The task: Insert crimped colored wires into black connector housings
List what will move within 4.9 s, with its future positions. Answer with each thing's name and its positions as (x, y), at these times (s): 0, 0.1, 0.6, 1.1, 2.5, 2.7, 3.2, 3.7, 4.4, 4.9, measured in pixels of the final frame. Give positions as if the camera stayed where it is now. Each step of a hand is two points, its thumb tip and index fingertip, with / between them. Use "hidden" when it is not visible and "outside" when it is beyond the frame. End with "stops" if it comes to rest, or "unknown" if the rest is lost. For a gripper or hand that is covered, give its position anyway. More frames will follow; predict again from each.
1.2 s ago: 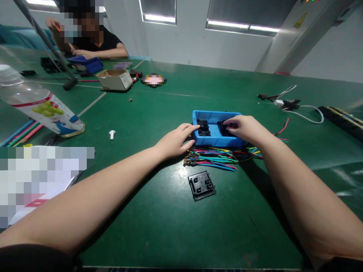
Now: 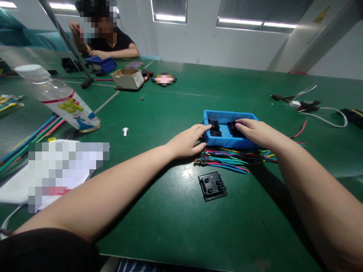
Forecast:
black square connector housing: (235, 128) (234, 128) (233, 129) (233, 129) (228, 127) stops
right hand: (235, 125)/(232, 125) (234, 125)/(232, 125) (235, 125)/(237, 121) (235, 125)/(240, 127) (243, 126)/(235, 120) (241, 131)/(244, 132) (237, 129)/(238, 134) (236, 131)/(236, 133) (237, 120)/(237, 124) (236, 123)/(233, 120)

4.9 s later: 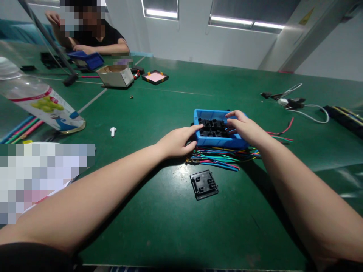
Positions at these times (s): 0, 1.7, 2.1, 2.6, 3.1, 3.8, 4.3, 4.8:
blue plastic bin: (221, 128) (218, 127) (217, 125) (215, 125) (219, 127) (219, 128) stops
black square connector housing: hidden hidden hidden (250, 106) (229, 124) (229, 126) stops
left hand: (195, 143)/(202, 126) (198, 138)/(195, 127) (198, 137)/(192, 126) (197, 136)/(192, 125) (198, 139)/(195, 128) (197, 140)/(197, 130) (198, 139)/(199, 130) (197, 139)/(199, 127)

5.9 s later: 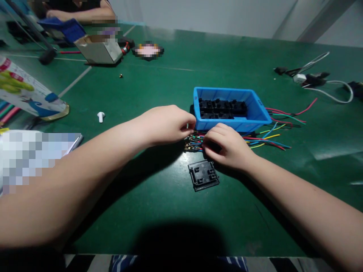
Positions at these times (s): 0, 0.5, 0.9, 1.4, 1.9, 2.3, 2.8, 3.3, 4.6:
black square connector housing: (204, 175) (204, 175) (204, 175) (204, 175) (205, 178) (196, 166) stops
left hand: (190, 131)/(188, 133) (190, 140)/(186, 141) (196, 143)/(191, 145) (201, 160)/(190, 158) (199, 171)/(194, 167) (194, 156)/(190, 155) (190, 159)/(187, 157) (190, 160)/(188, 158) (192, 165)/(190, 158)
right hand: (206, 146)/(205, 146) (208, 145)/(206, 145) (206, 150)/(202, 146) (207, 146)/(205, 146) (210, 145)/(210, 148) (213, 148)/(214, 155) (202, 165)/(209, 171) (200, 164)/(208, 171) (199, 169)/(201, 169)

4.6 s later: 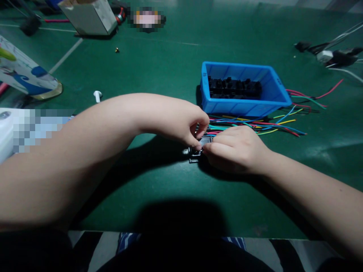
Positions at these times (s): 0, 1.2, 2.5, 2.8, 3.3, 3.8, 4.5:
right hand: (207, 152)/(208, 153) (216, 155)/(220, 159) (213, 156)/(215, 159) (215, 155)/(215, 159) (218, 155)/(208, 154) (210, 153)/(205, 148) (206, 155)/(204, 150)

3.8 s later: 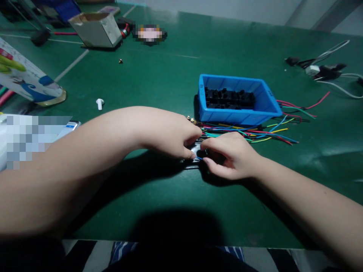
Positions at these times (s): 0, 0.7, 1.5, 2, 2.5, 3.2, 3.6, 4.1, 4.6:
blue crimped wire: (200, 159) (199, 159) (207, 167) (208, 166) (208, 167) (205, 165) (207, 166) (205, 165) (204, 164)
left hand: (192, 157)/(187, 151) (193, 157)/(187, 150) (193, 158)/(184, 152) (192, 158)/(183, 153) (192, 159)/(181, 153) (193, 160)/(184, 154) (191, 152)/(180, 150) (197, 140)/(198, 141) (195, 149)/(195, 146)
right hand: (206, 160)/(202, 155) (203, 162)/(201, 157) (213, 135)/(209, 132) (210, 138)/(208, 138) (212, 135)/(209, 135) (218, 140)/(212, 134) (217, 143)/(214, 141) (218, 146)/(217, 145) (217, 150)/(213, 147)

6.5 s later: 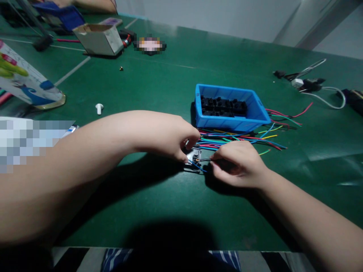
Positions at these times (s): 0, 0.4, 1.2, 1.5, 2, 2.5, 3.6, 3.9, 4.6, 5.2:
right hand: (212, 164)/(214, 167) (212, 164)/(214, 167) (209, 167)/(204, 165) (209, 167)/(208, 168) (208, 167)/(207, 168) (207, 166)/(209, 172) (209, 166)/(209, 171) (208, 166)/(207, 170) (208, 168)/(208, 171) (207, 168)/(210, 174)

